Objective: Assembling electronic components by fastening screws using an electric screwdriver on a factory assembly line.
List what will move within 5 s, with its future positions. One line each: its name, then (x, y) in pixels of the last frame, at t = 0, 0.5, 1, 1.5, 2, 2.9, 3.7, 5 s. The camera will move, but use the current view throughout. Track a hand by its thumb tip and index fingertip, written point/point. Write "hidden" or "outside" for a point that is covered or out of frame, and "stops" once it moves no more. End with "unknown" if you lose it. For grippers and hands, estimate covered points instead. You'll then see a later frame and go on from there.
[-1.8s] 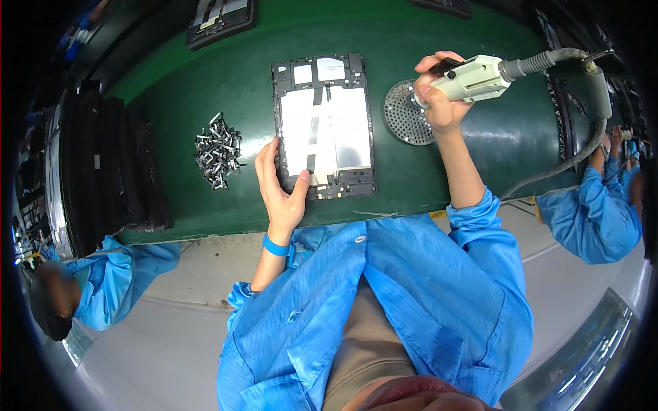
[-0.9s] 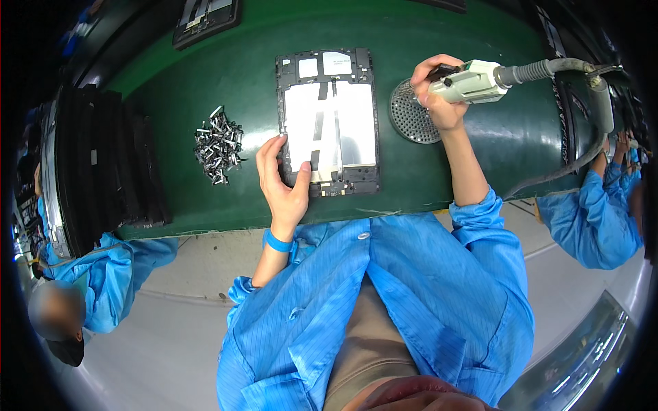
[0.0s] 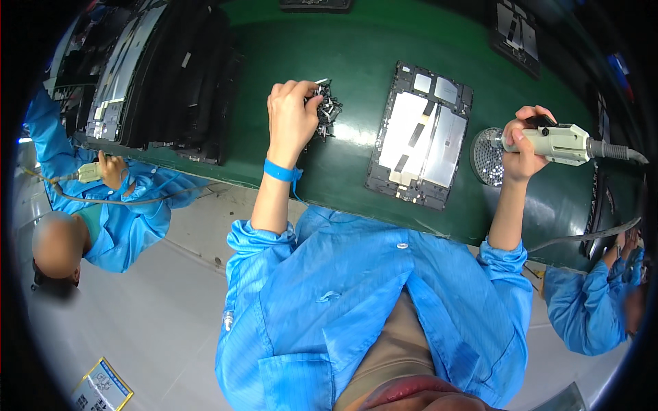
white corded electric screwdriver: (553, 143) (555, 143) (553, 143) (553, 139) (553, 139) (508, 103) (489, 90) (556, 94)
open tablet chassis with silver battery: (421, 137) (421, 137) (421, 137) (421, 137) (421, 137) (421, 137) (421, 137) (448, 177)
small black and silver component: hidden (340, 96) (369, 74) (396, 56) (406, 63) (431, 111) (423, 108) hidden
left hand: (317, 96)/(315, 89) (333, 92)/(331, 91) (354, 74)/(349, 68) (386, 57)/(387, 55) (401, 61)/(403, 57) (427, 106)/(424, 102) (421, 102)/(421, 98) (423, 192)/(407, 160)
right hand: (519, 131)/(538, 106) (522, 129)/(541, 105) (520, 131)/(539, 105) (518, 127)/(538, 103) (517, 126)/(537, 101) (464, 96)/(480, 65) (444, 88)/(457, 58) (516, 79)/(539, 53)

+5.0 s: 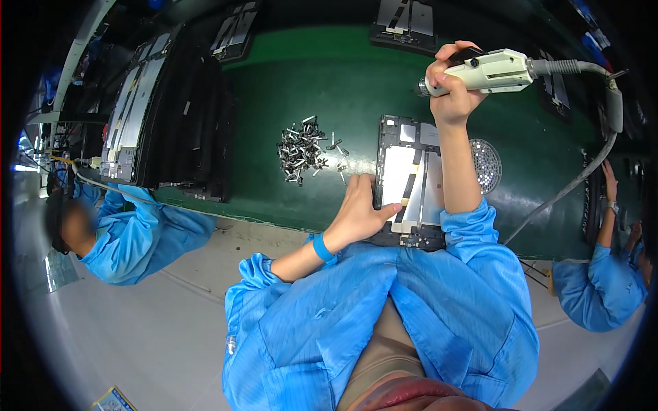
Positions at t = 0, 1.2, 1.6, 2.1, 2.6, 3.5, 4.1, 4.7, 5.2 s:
white corded electric screwdriver: (485, 74) (577, 128) (589, 141) (548, 169) (533, 162) (529, 159) (530, 156) (520, 153) (517, 149)
open tablet chassis with silver battery: (411, 183) (413, 57) stops
open tablet chassis with silver battery: (404, 24) (387, 18) (399, 27) (412, 166) (417, 170) stops
left hand: (393, 203)/(374, 177) (372, 28)/(351, 31) (390, 21)/(387, 24) (382, 206)/(369, 177) (403, 220)/(390, 178) unknown
right hand: (444, 75)/(459, 44) (549, 108)/(573, 88) (566, 117)/(589, 104) (521, 160)/(540, 137) (505, 155)/(523, 133) (502, 156)/(517, 133) (502, 151)/(519, 129) (485, 152)/(505, 117) (483, 149)/(501, 115)

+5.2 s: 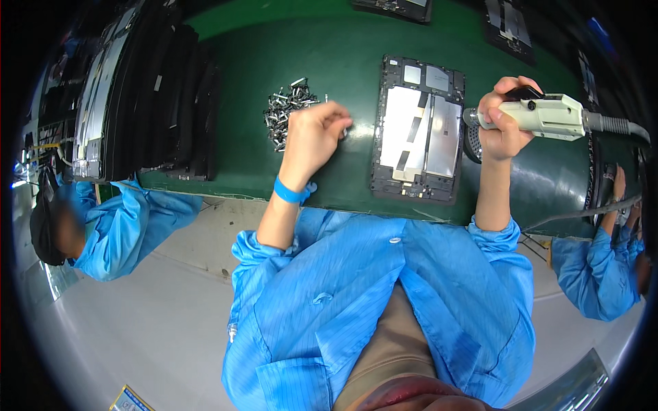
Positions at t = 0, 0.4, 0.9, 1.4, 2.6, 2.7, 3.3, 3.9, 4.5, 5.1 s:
white corded electric screwdriver: (537, 116) (541, 121) (540, 116) (536, 113) (450, 56) (449, 57) (440, 58) (423, 57) (529, 51) (621, 138)
open tablet chassis with silver battery: (419, 129) (419, 129) (419, 129) (421, 155) (416, 153) (416, 153) (416, 153) (416, 153) (426, 156) (504, 60)
small black and silver component: (344, 132) (371, 74) (398, 59) (374, 87) (387, 93) (387, 92) (387, 93) (384, 93) hidden hidden
left hand: (346, 122)/(346, 119) (364, 69)/(371, 60) (391, 57)/(390, 56) (370, 82)/(371, 80) (384, 87)/(382, 88) (385, 88)/(382, 88) (385, 87)/(384, 87) (381, 85)/(381, 85) (391, 180)/(373, 166) (458, 67)/(438, 45)
right hand: (498, 112)/(519, 77) (503, 115)/(525, 81) (503, 107)/(526, 76) (494, 110)/(514, 74) (406, 66)/(416, 29) (404, 66)/(413, 29) (396, 69)/(401, 33) (378, 72)/(382, 39) (487, 40)/(501, 10) (602, 117)/(619, 95)

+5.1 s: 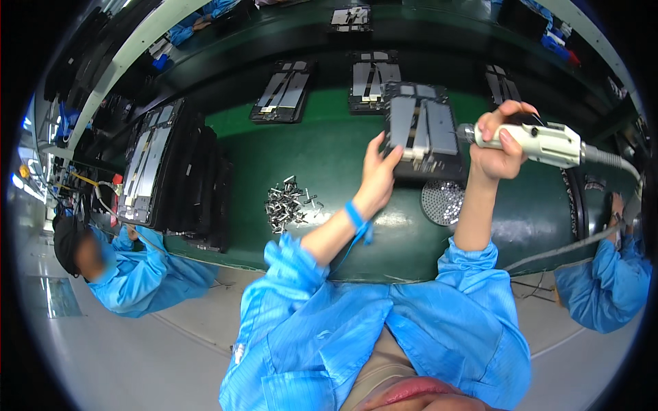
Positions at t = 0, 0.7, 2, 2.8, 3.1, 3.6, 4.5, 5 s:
white corded electric screwdriver: (535, 142) (539, 140) (472, 180) (469, 175) (470, 175) (472, 172) (469, 174) (463, 177)
open tablet chassis with silver battery: (423, 132) (408, 106) stops
open tablet chassis with silver battery: (374, 82) (375, 84) (384, 221) stops
left hand: (399, 148)/(387, 133) (371, 100)/(344, 101) (358, 239)/(350, 218) stops
right hand: (506, 136)/(522, 102) (514, 135)/(530, 100) (444, 179)/(456, 157) (441, 181)/(449, 158) (440, 173)/(453, 152) (443, 172)/(454, 150) (441, 180)/(448, 154) (432, 184)/(439, 158)

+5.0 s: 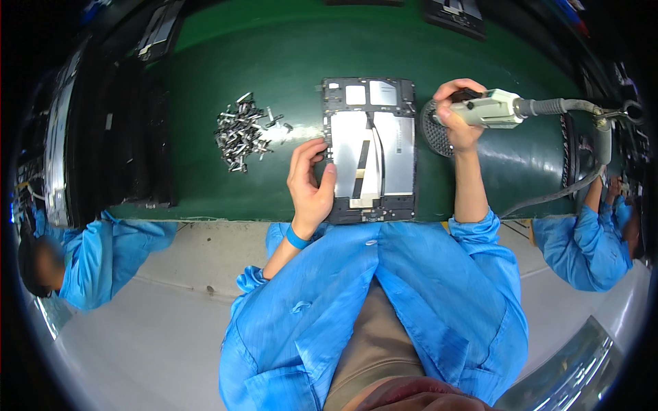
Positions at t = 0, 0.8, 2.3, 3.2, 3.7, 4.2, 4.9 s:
white corded electric screwdriver: (483, 111) (516, 107) (387, 55) (379, 57) (377, 58) (364, 55) (394, 38)
left hand: (330, 164)/(325, 145) (291, 118)/(292, 113) (328, 92)/(329, 89) (329, 92)/(329, 90) (329, 93)/(328, 90) (323, 92)/(329, 88) (310, 81)/(311, 70)
right hand: (441, 109)/(455, 80) (477, 97)/(494, 69) (337, 69)/(344, 31) (333, 69)/(340, 34) (330, 71)/(335, 36) (317, 71)/(321, 41) (346, 53)/(354, 21)

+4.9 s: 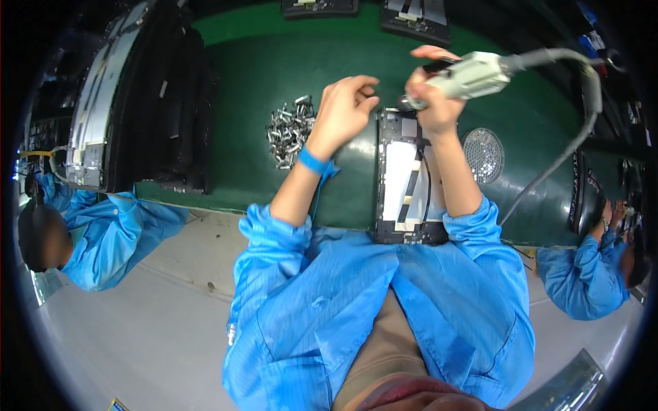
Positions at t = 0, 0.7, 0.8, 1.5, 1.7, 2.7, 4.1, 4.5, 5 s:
white corded electric screwdriver: (463, 79) (586, 133) (599, 151) (594, 136) (553, 143) (532, 185) (532, 187) (558, 177) (545, 139)
open tablet chassis with silver battery: (411, 179) (460, 102) (477, 65) (524, 56) stops
open tablet chassis with silver battery: (415, 17) (415, 17) (415, 17) (392, 1) (406, 1) (424, 151) (413, 150) stops
small black and silver component: hidden hidden hidden hidden hidden hidden hidden (343, 127) (364, 99)
left hand: (373, 99)/(374, 88) (416, 124)/(397, 85) (446, 73)/(427, 46) (376, 12)/(346, 10) (394, 3)/(385, 5) (393, 195)/(373, 159) (374, 180)/(363, 157) (338, 129)/(341, 126) (358, 96)/(362, 93)
right hand: (420, 83)/(431, 55) (560, 115)/(583, 93) (579, 131)/(601, 113) (569, 115)/(590, 99) (525, 134)/(542, 113) (501, 178)/(522, 158) (499, 176)/(521, 157) (527, 163)/(550, 141) (512, 132)/(534, 97)

